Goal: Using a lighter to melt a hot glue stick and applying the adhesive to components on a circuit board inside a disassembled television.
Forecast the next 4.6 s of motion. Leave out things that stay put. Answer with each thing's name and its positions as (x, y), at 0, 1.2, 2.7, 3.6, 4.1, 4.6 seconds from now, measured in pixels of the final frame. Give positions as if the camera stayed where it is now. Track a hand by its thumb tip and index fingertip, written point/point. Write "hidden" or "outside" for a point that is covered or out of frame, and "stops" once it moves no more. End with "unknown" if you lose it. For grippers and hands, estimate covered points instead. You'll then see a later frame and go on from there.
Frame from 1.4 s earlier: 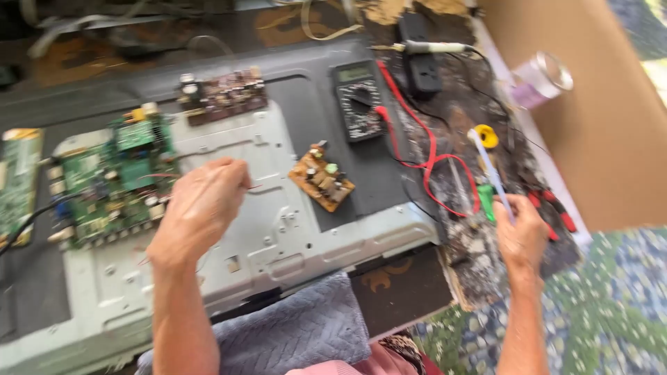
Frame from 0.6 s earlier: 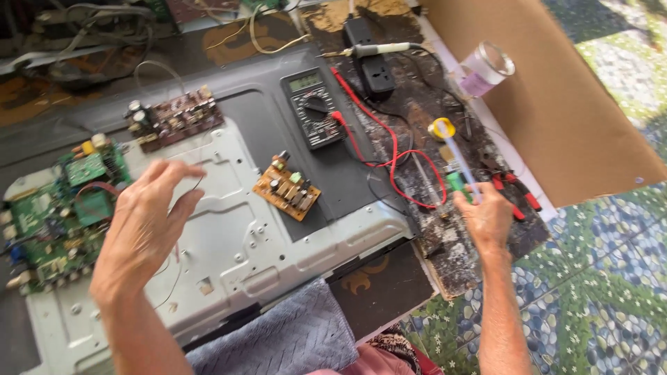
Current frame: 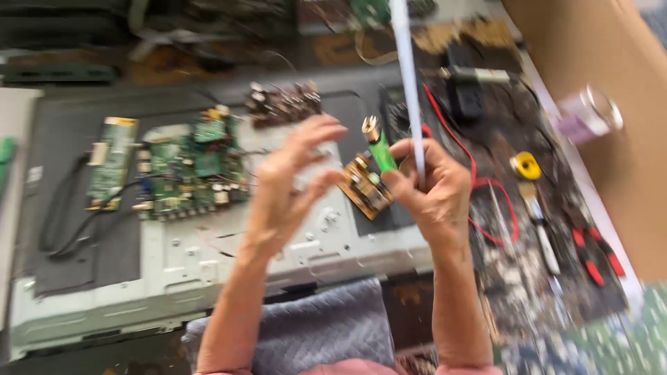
translucent hot glue stick: (410, 89) (281, 117) (255, 137) (265, 146) (270, 146) (307, 159)
green lighter: (379, 149) (248, 153) (186, 160) (163, 162) (165, 161) (196, 159)
left hand: (346, 171)/(344, 133) (285, 149)/(295, 128) (224, 143)/(240, 132) (207, 147)/(216, 136) (205, 146)/(212, 137) (233, 149)/(248, 137)
right hand: (387, 172)/(392, 157) (325, 158)/(322, 144) (301, 175)/(296, 155) (307, 177)/(303, 161) (318, 176)/(314, 159) (333, 170)/(322, 151)

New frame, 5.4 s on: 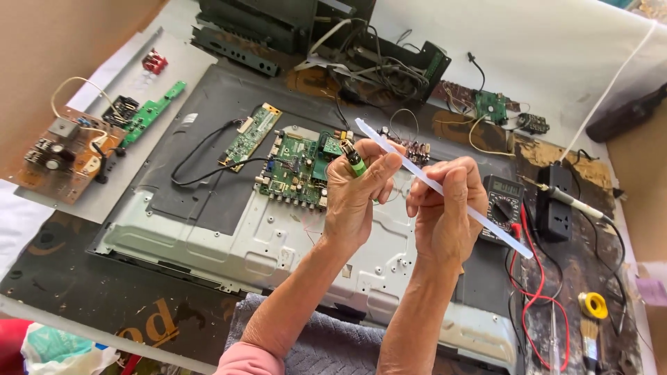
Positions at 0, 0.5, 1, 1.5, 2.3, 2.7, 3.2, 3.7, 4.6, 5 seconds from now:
translucent hot glue stick: (442, 189) (430, 189) (436, 183) (427, 188) (426, 191) (428, 193) (425, 187) (432, 198) (430, 206) (421, 190)
green lighter: (355, 161) (337, 155) (351, 157) (348, 158) (342, 160) (345, 160) (351, 160) (359, 164) (350, 164) (338, 155)
left hand: (400, 159)/(398, 151) (379, 150)/(377, 145) (399, 160)/(397, 146) (391, 156)/(391, 148) (386, 155)/(388, 148) (389, 155)/(389, 148) (392, 158)/(394, 146) (399, 164)/(403, 156) (384, 156)/(391, 154) (376, 148)/(382, 145)
right hand: (466, 170)/(434, 179) (445, 171)/(417, 180) (466, 168)/(430, 178) (448, 168)/(411, 176) (440, 170)/(407, 184) (438, 169)/(408, 185) (424, 170)/(406, 166) (421, 164)/(399, 180) (409, 173)/(396, 192) (406, 166)/(401, 158)

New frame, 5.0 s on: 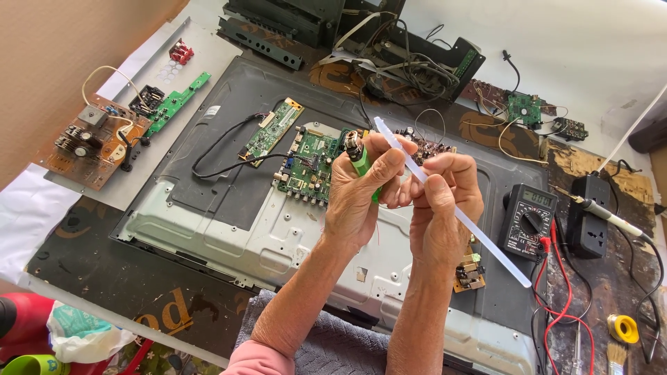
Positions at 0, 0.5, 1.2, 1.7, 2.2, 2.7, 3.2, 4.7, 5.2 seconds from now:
translucent hot glue stick: (448, 201) (489, 201) (494, 207) (513, 212) (593, 255) (457, 212) (498, 204) (592, 279) (584, 268)
green lighter: (361, 159) (389, 158) (392, 171) (410, 167) (460, 202) (394, 169) (412, 248) (491, 305) (491, 300)
left hand: (402, 154)/(409, 151) (424, 164)/(419, 138) (404, 152)/(413, 135) (415, 160)/(424, 138) (473, 212)/(478, 194) (401, 171)/(401, 159) (420, 262)/(425, 253) (503, 325)/(515, 320) (505, 320)/(509, 315)
right hand: (434, 176)/(428, 166) (483, 170)/(477, 164) (497, 169)/(466, 163) (517, 176)/(507, 159) (610, 224)/(615, 202) (433, 181)/(429, 158) (460, 190)/(422, 196) (606, 261)/(570, 233) (596, 253)/(558, 220)

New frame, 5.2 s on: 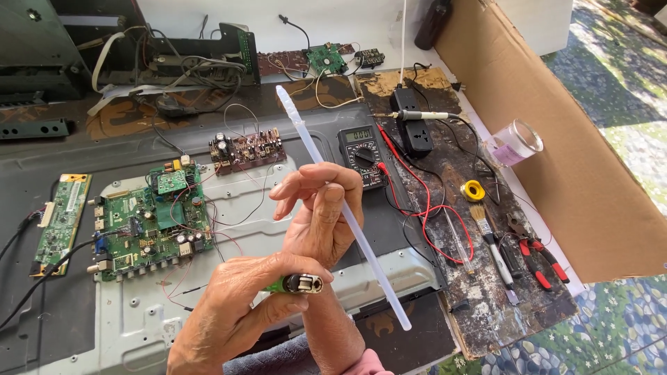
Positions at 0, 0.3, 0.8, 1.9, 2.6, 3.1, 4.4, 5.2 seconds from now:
translucent hot glue stick: (343, 207) (338, 204) (329, 197) (325, 193) (323, 184) (287, 194) (329, 161) (306, 163)
green lighter: (294, 283) (294, 285) (288, 276) (287, 276) (298, 274) (254, 248) (171, 215) (172, 235)
left hand: (306, 296)/(321, 282) (306, 298)/(323, 282) (303, 290)/(315, 277) (301, 288)/(315, 278) (313, 286)/(326, 275) (267, 258)/(281, 247) (221, 186)/(197, 167) (237, 210)/(216, 209)
right hand: (340, 191)/(307, 176) (334, 187)/(298, 176) (323, 180)/(288, 171) (320, 179)/(284, 171) (313, 168)/(278, 163) (306, 190)/(263, 195) (294, 146)/(271, 158) (282, 160)/(262, 189)

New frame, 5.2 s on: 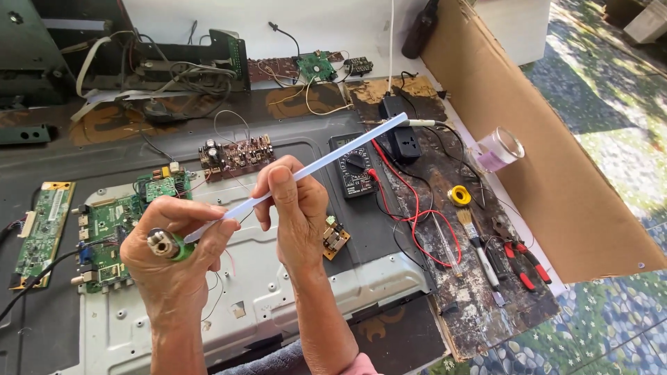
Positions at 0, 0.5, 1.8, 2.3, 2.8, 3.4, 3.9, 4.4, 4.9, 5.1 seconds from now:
translucent hot glue stick: (303, 173) (299, 176) (289, 155) (298, 151) (315, 160) (316, 142) (326, 146) (334, 147) (332, 144) (333, 141)
green lighter: (170, 246) (178, 254) (218, 271) (214, 274) (173, 250) (202, 249) (216, 251) (210, 248) (214, 248) (207, 244)
left hand: (234, 220)/(214, 219) (241, 256)/(229, 229) (285, 284)/(259, 242) (279, 279)/(258, 239) (234, 231)/(214, 200) (239, 217)/(229, 217) (244, 224)/(241, 229) (247, 220)/(238, 228) (245, 223)/(242, 223) (249, 222)/(245, 206)
right hand: (281, 171)/(260, 199) (294, 164)/(274, 196) (292, 165)/(266, 192) (297, 164)/(272, 193) (272, 175)/(260, 183) (261, 178)/(246, 204) (283, 170)/(264, 199) (294, 169)/(271, 193) (286, 169)/(266, 195) (284, 169)/(268, 194)

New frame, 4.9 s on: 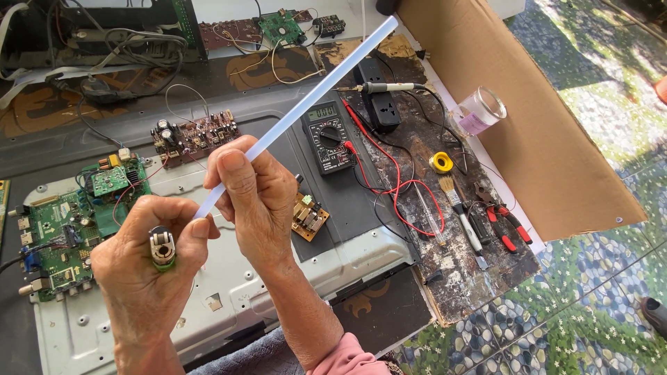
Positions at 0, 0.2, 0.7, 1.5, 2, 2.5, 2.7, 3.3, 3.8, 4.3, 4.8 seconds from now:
translucent hot glue stick: (292, 118) (291, 114) (292, 112) (301, 139) (303, 144) (290, 143) (291, 146) (268, 148) (245, 144) (259, 141) (229, 137)
green lighter: (164, 250) (151, 247) (151, 214) (166, 184) (169, 182) (147, 174) (155, 187) (138, 184) (144, 183) stops
left hand: (198, 217)/(196, 217) (201, 218)/(196, 198) (185, 215)/(198, 202) (162, 177)/(170, 149) (168, 178)/(183, 153) (140, 179)/(148, 137) (167, 181)/(163, 150) (132, 173)/(145, 156) (140, 180)/(146, 156) (142, 184)/(145, 156) (139, 179)/(150, 152)
right hand: (231, 153)/(213, 186) (228, 153)/(215, 184) (237, 145)/(217, 172) (264, 136)/(251, 139) (281, 132)/(253, 131) (291, 134)/(262, 136) (288, 136)/(258, 139) (261, 133)/(239, 133) (244, 136)/(212, 123) (264, 134)/(244, 133) (248, 132)/(213, 122)

